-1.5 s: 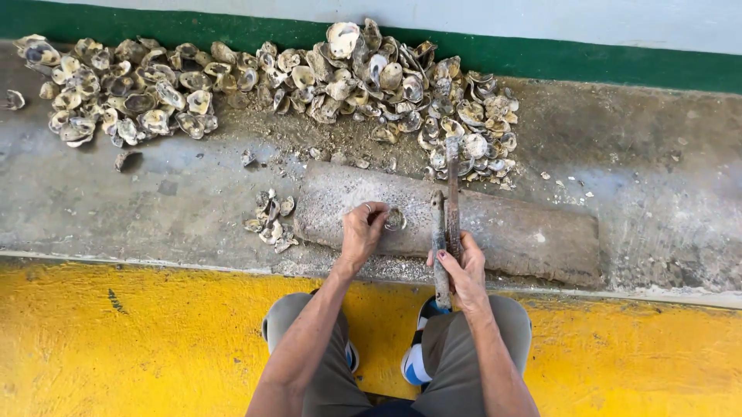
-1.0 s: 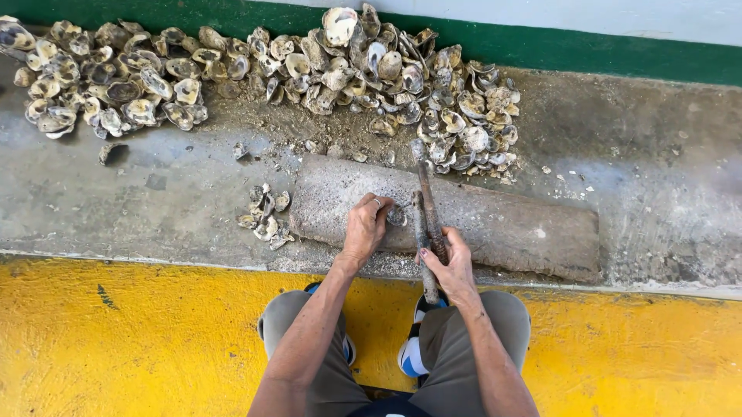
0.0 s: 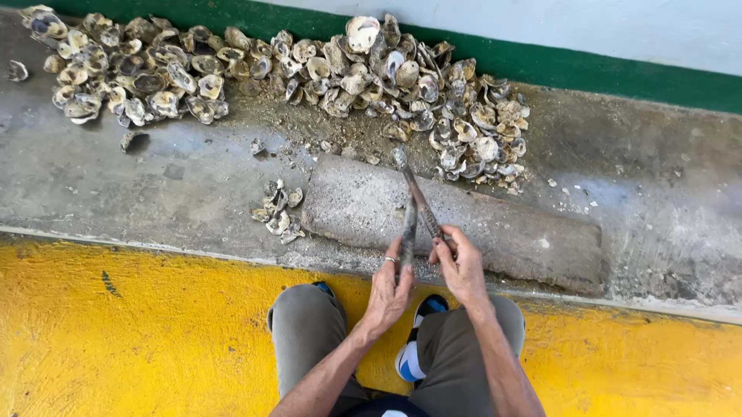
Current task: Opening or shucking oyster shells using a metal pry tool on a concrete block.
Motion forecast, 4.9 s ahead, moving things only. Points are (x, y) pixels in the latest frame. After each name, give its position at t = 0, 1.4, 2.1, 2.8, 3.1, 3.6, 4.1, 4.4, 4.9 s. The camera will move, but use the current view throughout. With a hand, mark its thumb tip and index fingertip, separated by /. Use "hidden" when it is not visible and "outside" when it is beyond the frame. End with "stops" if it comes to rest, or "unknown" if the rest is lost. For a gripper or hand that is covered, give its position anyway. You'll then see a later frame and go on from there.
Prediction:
long rusty metal rod: (420, 199) (453, 184) (424, 202) (427, 202) (451, 194) (420, 204) (422, 207) (426, 207) (418, 209)
short gray metal pry tool: (408, 237) (398, 237) (410, 240) (411, 245) (406, 242) (415, 259) stops
left hand: (410, 268)/(399, 239) (392, 263)/(384, 235) (410, 267)/(395, 239) (414, 273)/(397, 240) (407, 267)/(395, 239) (415, 272)/(402, 242) (403, 227)/(381, 204) (405, 227)/(392, 207) (400, 222)/(389, 210)
right hand: (437, 244)/(435, 231) (469, 242)/(478, 215) (421, 243)/(431, 229) (429, 245)/(434, 232) (457, 246)/(470, 221) (419, 247)/(427, 235) (416, 252)/(429, 236) (421, 251)/(430, 235) (416, 255)/(423, 237)

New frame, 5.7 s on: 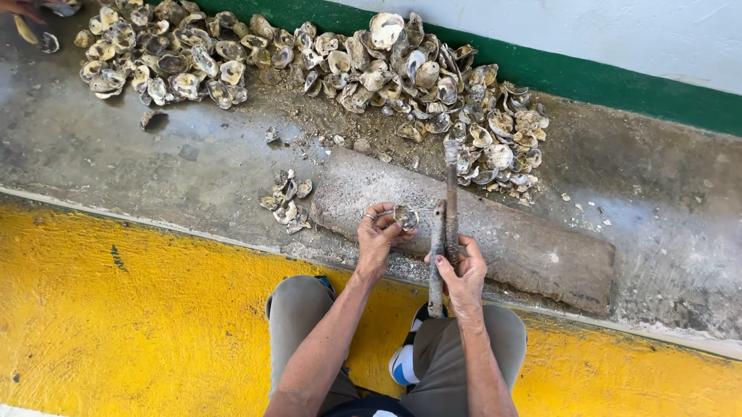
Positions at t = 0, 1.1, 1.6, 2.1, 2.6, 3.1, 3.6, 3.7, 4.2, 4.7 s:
long rusty metal rod: (452, 202) (465, 212) (467, 211) (468, 210) (471, 207) (467, 206) (460, 204) stops
short gray metal pry tool: (437, 257) (446, 258) (447, 257) (448, 257) (450, 255) (445, 258) (416, 247) (405, 235) (389, 223) (389, 224)
gray oyster shell: (405, 217) (319, 197) (289, 117) hidden hidden hidden hidden hidden hidden hidden
mottled cream oyster shell: (410, 132) (410, 132) (410, 132) (412, 132) (431, 164) (429, 210) stops
left hand: (401, 222)/(390, 206) (310, 187)/(312, 185) (302, 115)/(307, 116) (402, 154)/(409, 146) (403, 188)/(407, 176) (433, 276)/(428, 252) (408, 266)/(410, 252) (399, 256)/(401, 244) (386, 237)/(384, 225) (386, 235)/(382, 224)
right hand: (437, 256)/(446, 239) (446, 251)/(453, 243) (448, 248)/(454, 240) (449, 247)/(456, 237) (450, 246)/(458, 237) (445, 252)/(457, 238) (453, 251)/(455, 240) stops

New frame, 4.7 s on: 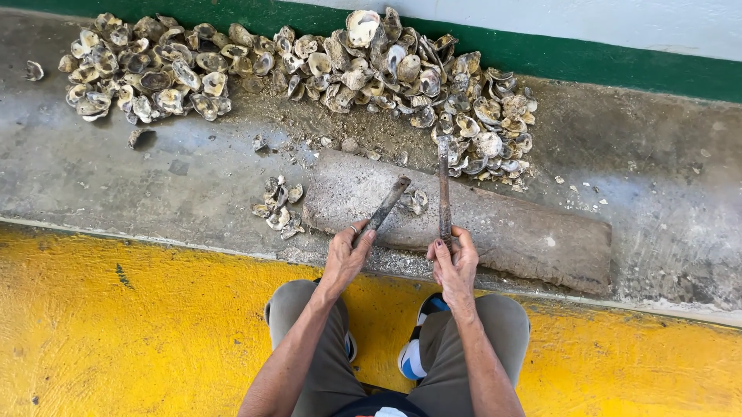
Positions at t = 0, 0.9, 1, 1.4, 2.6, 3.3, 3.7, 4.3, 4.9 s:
long rusty metal rod: (444, 197) (429, 199) (426, 200) (439, 187) (426, 201) (426, 190) (417, 185) stops
short gray metal pry tool: (376, 221) (382, 216) (380, 216) (382, 217) (381, 218) (382, 212) (410, 228) (411, 238) (415, 241)
mottled cream oyster shell: (415, 203) (415, 203) (415, 203) (415, 203) (415, 203) (415, 203) (409, 202) (400, 200) (397, 204)
left hand: (373, 232)/(369, 222) (379, 227)/(372, 214) (377, 228)/(372, 215) (379, 228)/(372, 216) (379, 225)/(372, 214) (380, 229)/(372, 216) (412, 262)/(396, 231) (397, 204)/(391, 189) (407, 212)/(401, 190)
right hand: (438, 241)/(439, 232) (446, 240)/(443, 215) (442, 239)/(443, 212) (457, 236)/(461, 204) (446, 242)/(443, 216) (443, 230)/(447, 200) (415, 230)/(425, 218) (412, 233)/(426, 217) (415, 237)/(423, 218)

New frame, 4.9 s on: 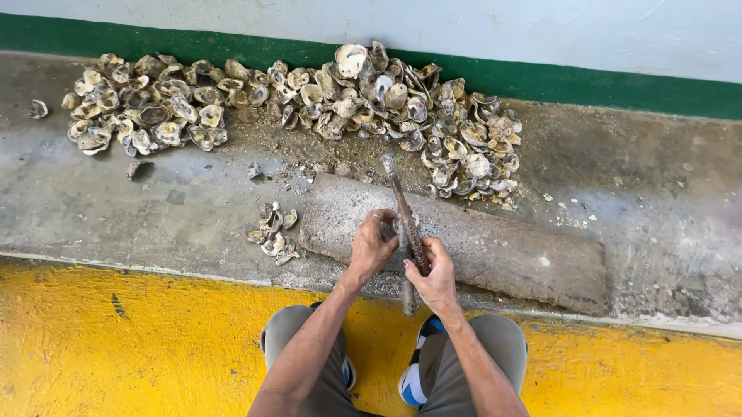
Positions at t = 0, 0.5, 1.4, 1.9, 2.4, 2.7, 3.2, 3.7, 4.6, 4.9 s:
long rusty metal rod: (406, 213) (422, 205) (428, 201) (431, 205) (438, 202) (452, 205) (456, 201) (472, 195) (434, 199) (427, 198)
short gray metal pry tool: (407, 266) (412, 259) (422, 255) (424, 255) (428, 254) (434, 253) (438, 251) (449, 249) (429, 259) (420, 254)
mottled cream oyster shell: (390, 228) (390, 227) (388, 233) (239, 133) (176, 129) stops
small pale oyster shell: hidden hidden hidden hidden hidden hidden (443, 169) (403, 210) (405, 224) (405, 224)
left hand: (399, 236)/(392, 214) (399, 235)/(384, 216) (379, 226)/(378, 218) (233, 131)/(227, 131) (400, 185)/(404, 180) (445, 189)/(441, 182) (449, 179)/(446, 175) (396, 215)/(398, 210) (384, 231)/(386, 229) (415, 267)/(415, 251)
right hand: (407, 262)/(415, 243) (415, 258)/(422, 240) (422, 249)/(428, 237) (421, 248)/(429, 237) (426, 248)/(435, 236) (433, 246)/(443, 234) (437, 243)/(446, 233) (452, 243)/(459, 229) (428, 254)/(434, 236) (418, 251)/(428, 235)

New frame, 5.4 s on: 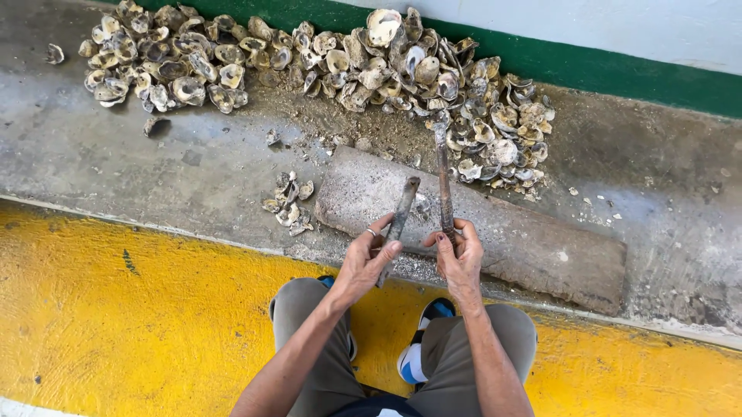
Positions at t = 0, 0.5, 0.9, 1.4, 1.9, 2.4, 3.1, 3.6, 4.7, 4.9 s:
long rusty metal rod: (444, 185) (434, 189) (428, 191) (431, 209) (442, 194) (440, 215) (468, 176) (485, 174) (437, 201) (437, 202)
short gray metal pry tool: (395, 229) (390, 224) (392, 224) (391, 222) (393, 224) (394, 221) (398, 221) (396, 222) (436, 250) (434, 251)
left hand: (399, 244)/(390, 214) (392, 238)/(386, 213) (390, 240)/(385, 212) (388, 238)/(385, 208) (389, 237)/(386, 208) (393, 236)/(390, 205) (393, 235)/(391, 205) (390, 236)/(391, 206) (408, 222)/(404, 203) (420, 220)/(412, 205)
right hand: (440, 233)/(442, 225) (432, 236)/(435, 226) (433, 235)/(436, 225) (447, 251)/(451, 219) (454, 247)/(459, 220) (459, 248)/(455, 219) (478, 239)/(490, 212) (498, 240)/(508, 209) (435, 244)/(445, 227) (433, 245)/(445, 227)

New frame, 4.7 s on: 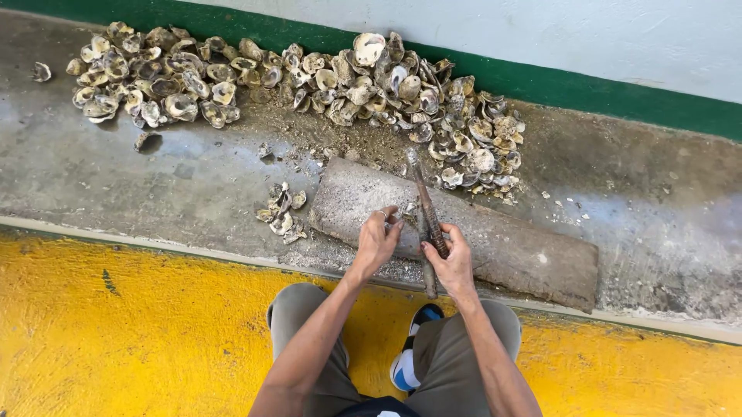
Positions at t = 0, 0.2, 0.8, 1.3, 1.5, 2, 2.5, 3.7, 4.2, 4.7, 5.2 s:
long rusty metal rod: (425, 204) (425, 205) (441, 179) (435, 197) (419, 199) (435, 196) (449, 187) (434, 200) (502, 194) (502, 192) (461, 194)
short gray metal pry tool: (425, 250) (424, 251) (406, 239) (406, 239) (420, 246) (433, 242) (439, 238) (428, 246) (474, 235) (475, 236) (446, 237)
small pale oyster shell: (408, 213) (408, 212) (406, 212) (406, 212) (406, 212) (409, 209) (396, 200) (225, 88) hidden hidden hidden
gray-white oyster shell: hidden hidden hidden hidden hidden hidden hidden hidden (455, 175) (447, 173) (403, 201)
left hand: (399, 224)/(394, 206) (409, 222)/(402, 208) (404, 242)/(402, 229) (404, 240)/(403, 227) (412, 236)/(412, 229) (413, 218)/(408, 203) (402, 203)/(397, 194) (254, 102)/(237, 83) (461, 195)/(458, 178) (440, 169)/(438, 169) (399, 220)/(404, 211)
right hand: (424, 244)/(433, 228) (423, 245)/(434, 228) (457, 236)/(465, 210) (441, 243)/(446, 226) (416, 239)/(433, 223) (431, 239)/(443, 219) (438, 235)/(449, 217) (428, 241)/(440, 224) (474, 233)/(496, 221) (476, 233)/(495, 222) (444, 235)/(464, 218)

